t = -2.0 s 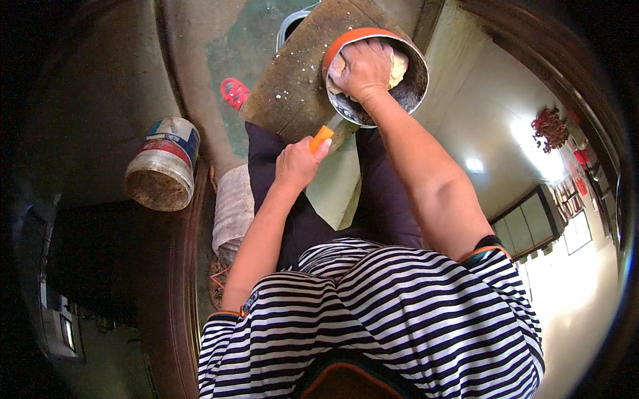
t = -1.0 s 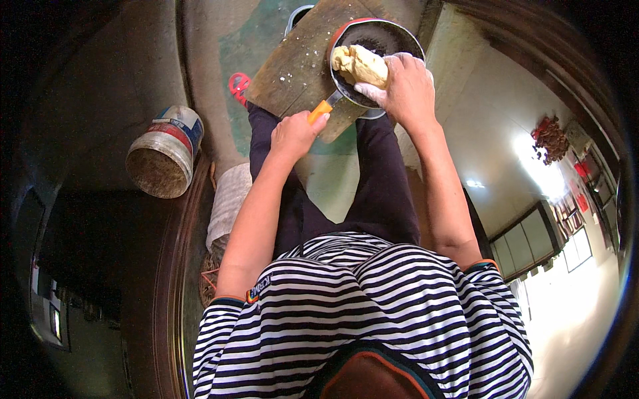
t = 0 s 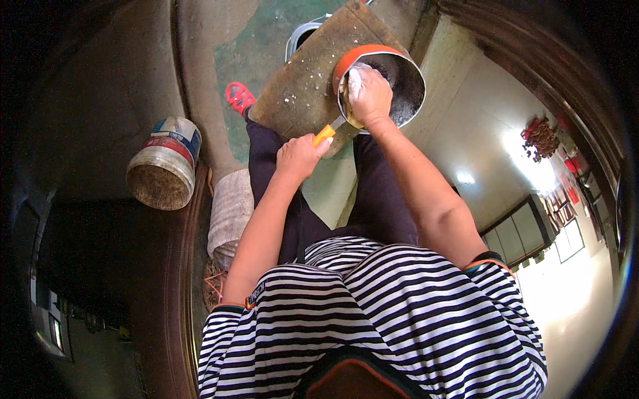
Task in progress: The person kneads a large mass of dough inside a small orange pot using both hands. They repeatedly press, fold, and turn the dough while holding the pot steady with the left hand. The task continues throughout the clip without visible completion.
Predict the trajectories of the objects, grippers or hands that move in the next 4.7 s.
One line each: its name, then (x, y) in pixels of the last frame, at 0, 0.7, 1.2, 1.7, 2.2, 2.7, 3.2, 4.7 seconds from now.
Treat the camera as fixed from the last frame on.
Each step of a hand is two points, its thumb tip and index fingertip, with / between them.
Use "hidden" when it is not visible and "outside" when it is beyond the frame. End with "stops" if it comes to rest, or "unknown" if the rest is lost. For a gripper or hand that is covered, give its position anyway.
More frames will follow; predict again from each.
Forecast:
pale yellow dough: (357, 98) (359, 95) (362, 96) (376, 103) (367, 103) (374, 96) (365, 90) (366, 94)
left hand: (330, 140)/(312, 147) (327, 139)/(308, 144) (323, 135)/(304, 137) (327, 135)/(308, 137) (327, 136)/(307, 141) (330, 139)/(310, 146) (327, 136)/(308, 139) (331, 140)/(313, 146)
right hand: (349, 76)/(351, 76) (349, 68)/(354, 67) (356, 97)/(355, 67) (374, 117)/(381, 88) (352, 90)/(356, 82) (345, 86)/(350, 80) (360, 66)/(368, 61) (353, 95)/(362, 91)

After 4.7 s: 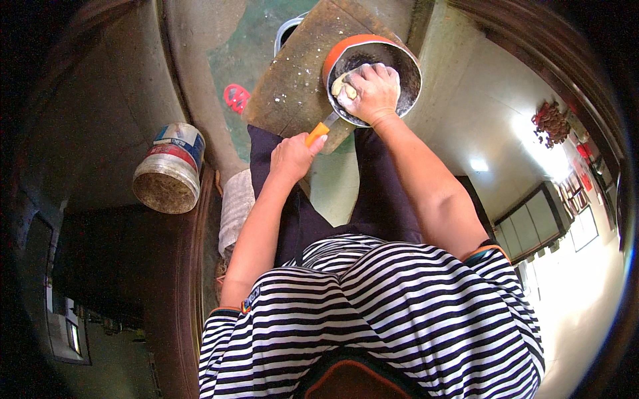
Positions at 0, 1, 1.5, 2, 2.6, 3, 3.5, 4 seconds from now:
pale yellow dough: (357, 87) (354, 80) (357, 82) (358, 83) (358, 93) (352, 82) (354, 69) (351, 62)
right hand: (344, 90)/(353, 85) (345, 75)/(369, 54) (350, 80)/(364, 44) (361, 82)/(392, 66) (352, 96)/(360, 66) (346, 88)/(347, 55) (354, 73)/(358, 54) (352, 64)/(357, 44)

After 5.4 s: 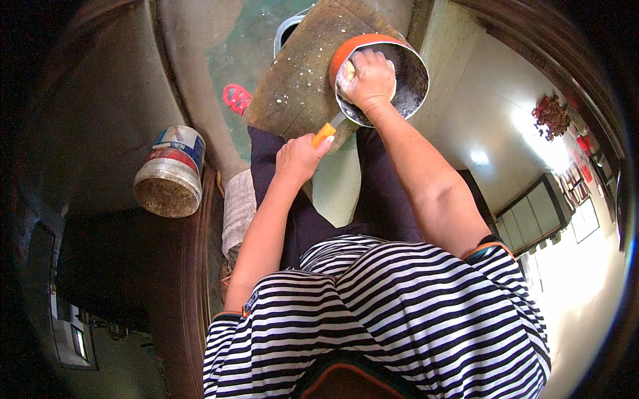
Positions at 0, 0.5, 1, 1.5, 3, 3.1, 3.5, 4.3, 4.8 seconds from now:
pale yellow dough: (362, 80) (360, 76) (370, 93) (376, 100) (375, 81) (370, 82) (366, 101) (363, 98) (367, 93)
left hand: (331, 139)/(315, 144) (328, 135)/(310, 140) (327, 132)/(307, 132) (328, 132)/(307, 134) (327, 134)/(308, 136) (325, 133)/(306, 134) (326, 133)/(308, 133) (330, 136)/(313, 140) (331, 139)/(315, 145)
right hand: (341, 67)/(352, 64) (337, 62)/(348, 53) (384, 101)/(369, 66) (365, 124)/(380, 88) (341, 80)/(344, 65) (347, 77)/(353, 61) (377, 107)/(380, 85) (353, 94)/(351, 83) (354, 83)/(357, 77)

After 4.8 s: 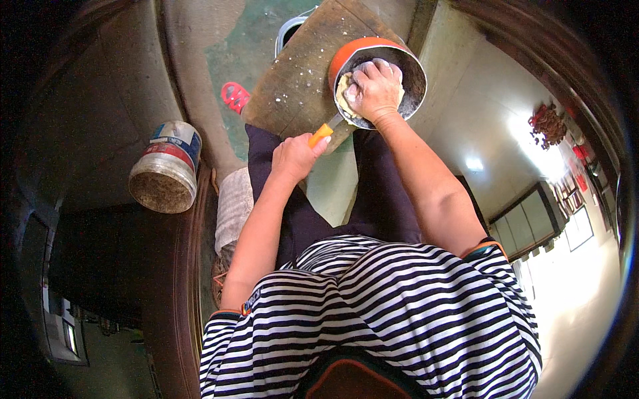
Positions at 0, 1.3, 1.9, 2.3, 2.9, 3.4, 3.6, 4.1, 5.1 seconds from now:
pale yellow dough: (365, 95) (363, 95) (386, 70) (379, 72) (373, 75) (367, 86) stops
left hand: (328, 139)/(312, 145) (327, 135)/(310, 137) (331, 137)/(313, 141) (332, 139)/(316, 144) (329, 136)/(312, 140) (315, 134)/(295, 135) stops
right hand: (354, 85)/(357, 79) (360, 105)/(375, 74) (374, 76)/(381, 54) (366, 71)/(367, 56) (362, 86)/(370, 65) (363, 91)/(386, 82) (360, 75)/(380, 63) (359, 82)/(363, 68) (329, 73)/(332, 63)

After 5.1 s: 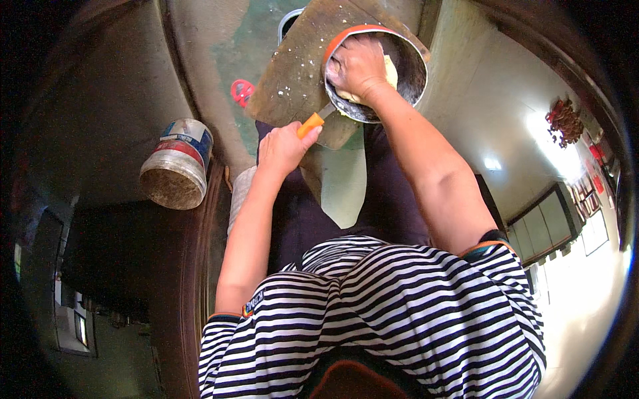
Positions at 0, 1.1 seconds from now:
right hand: (330, 65)/(333, 54) (352, 78)/(357, 50)

